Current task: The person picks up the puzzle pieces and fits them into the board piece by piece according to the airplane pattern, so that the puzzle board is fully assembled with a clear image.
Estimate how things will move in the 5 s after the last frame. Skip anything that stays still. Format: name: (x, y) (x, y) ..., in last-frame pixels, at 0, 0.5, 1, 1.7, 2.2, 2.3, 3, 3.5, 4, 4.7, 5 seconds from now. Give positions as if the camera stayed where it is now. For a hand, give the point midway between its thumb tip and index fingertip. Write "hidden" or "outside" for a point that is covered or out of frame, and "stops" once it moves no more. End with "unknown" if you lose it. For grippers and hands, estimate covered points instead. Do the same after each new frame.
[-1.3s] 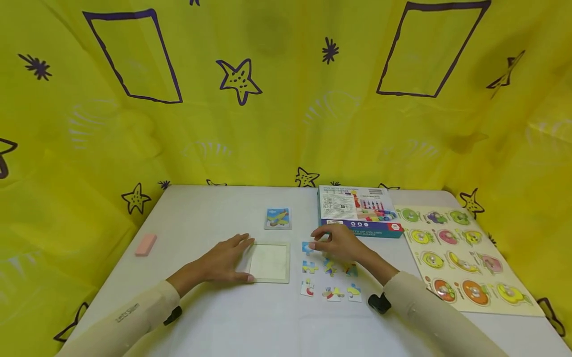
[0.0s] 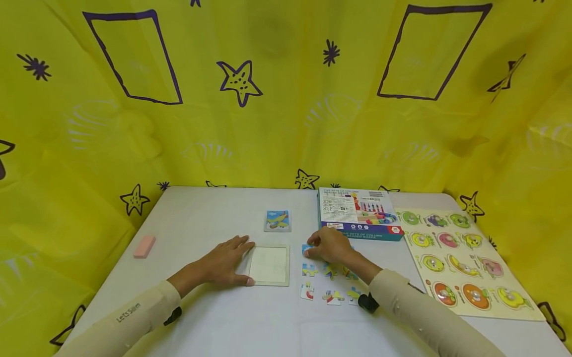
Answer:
blue sky corner puzzle piece with cloud: (307, 250) (306, 251) (305, 250) (297, 248) (282, 251) (279, 251) (265, 254) (261, 253) stops
right hand: (310, 250) (310, 251) (309, 253) (300, 253) (284, 251) (282, 251) (270, 255) stops

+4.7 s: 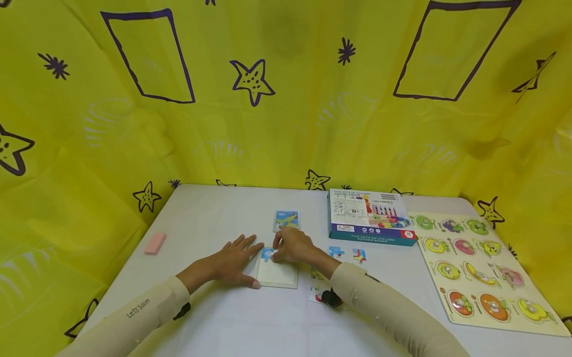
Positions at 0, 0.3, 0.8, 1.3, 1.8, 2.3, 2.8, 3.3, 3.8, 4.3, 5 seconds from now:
right hand: (277, 257) (275, 258) (276, 258) (275, 257) (303, 249) (339, 250) (343, 252) (342, 252) (342, 254) (342, 256) (335, 252)

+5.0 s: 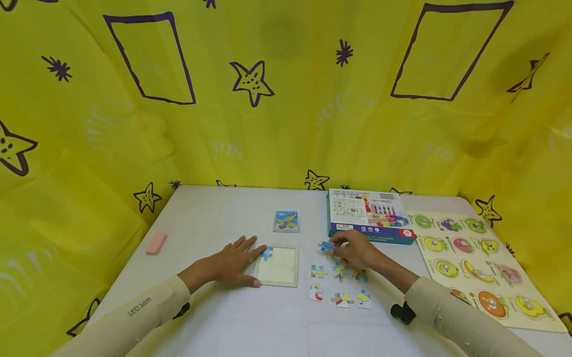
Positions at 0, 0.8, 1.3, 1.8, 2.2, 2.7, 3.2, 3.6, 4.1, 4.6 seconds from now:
blue sky edge puzzle piece: (327, 246) (306, 245) (291, 245) (282, 247) (277, 248) (275, 251) (275, 252) (275, 251) (277, 252) (281, 252)
right hand: (334, 251) (308, 249) (294, 248) (285, 249) (281, 250) (281, 252) (282, 254) (282, 253) (284, 252) (305, 250)

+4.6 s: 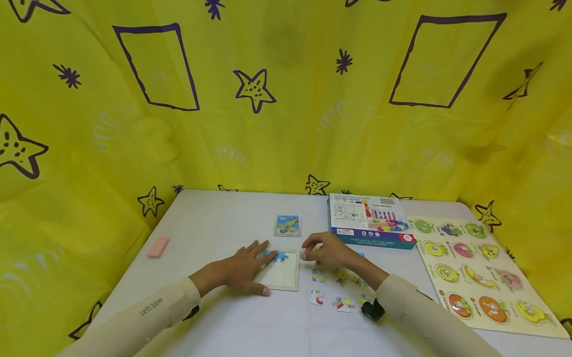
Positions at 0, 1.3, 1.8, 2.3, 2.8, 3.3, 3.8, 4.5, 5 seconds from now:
corner puzzle piece with red airplane tail: (361, 256) (361, 256) (360, 258) (360, 258) (356, 256) (342, 254) (326, 253) (304, 253) (294, 254)
right hand: (306, 254) (365, 259) (364, 261) (364, 262) (358, 255) (345, 256) (330, 255) (309, 253) (299, 253)

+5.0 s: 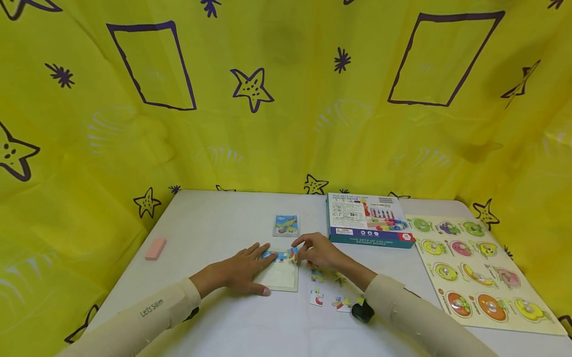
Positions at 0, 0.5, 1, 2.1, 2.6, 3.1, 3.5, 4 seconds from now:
right hand: (298, 253) (292, 257) (292, 259) (294, 259) (315, 259) (337, 271) (336, 273) (323, 278)

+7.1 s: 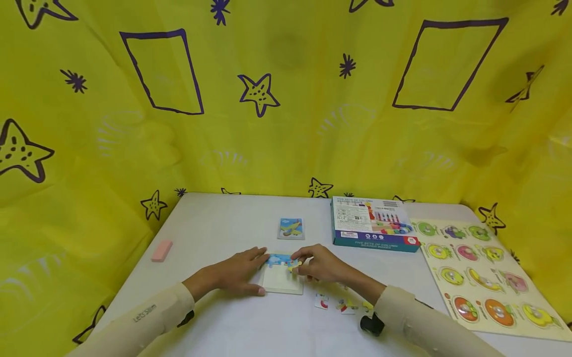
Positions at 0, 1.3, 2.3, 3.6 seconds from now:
blue and yellow edge puzzle piece: (294, 266) (272, 269) stops
right hand: (295, 267) (278, 271) (279, 270) (345, 276)

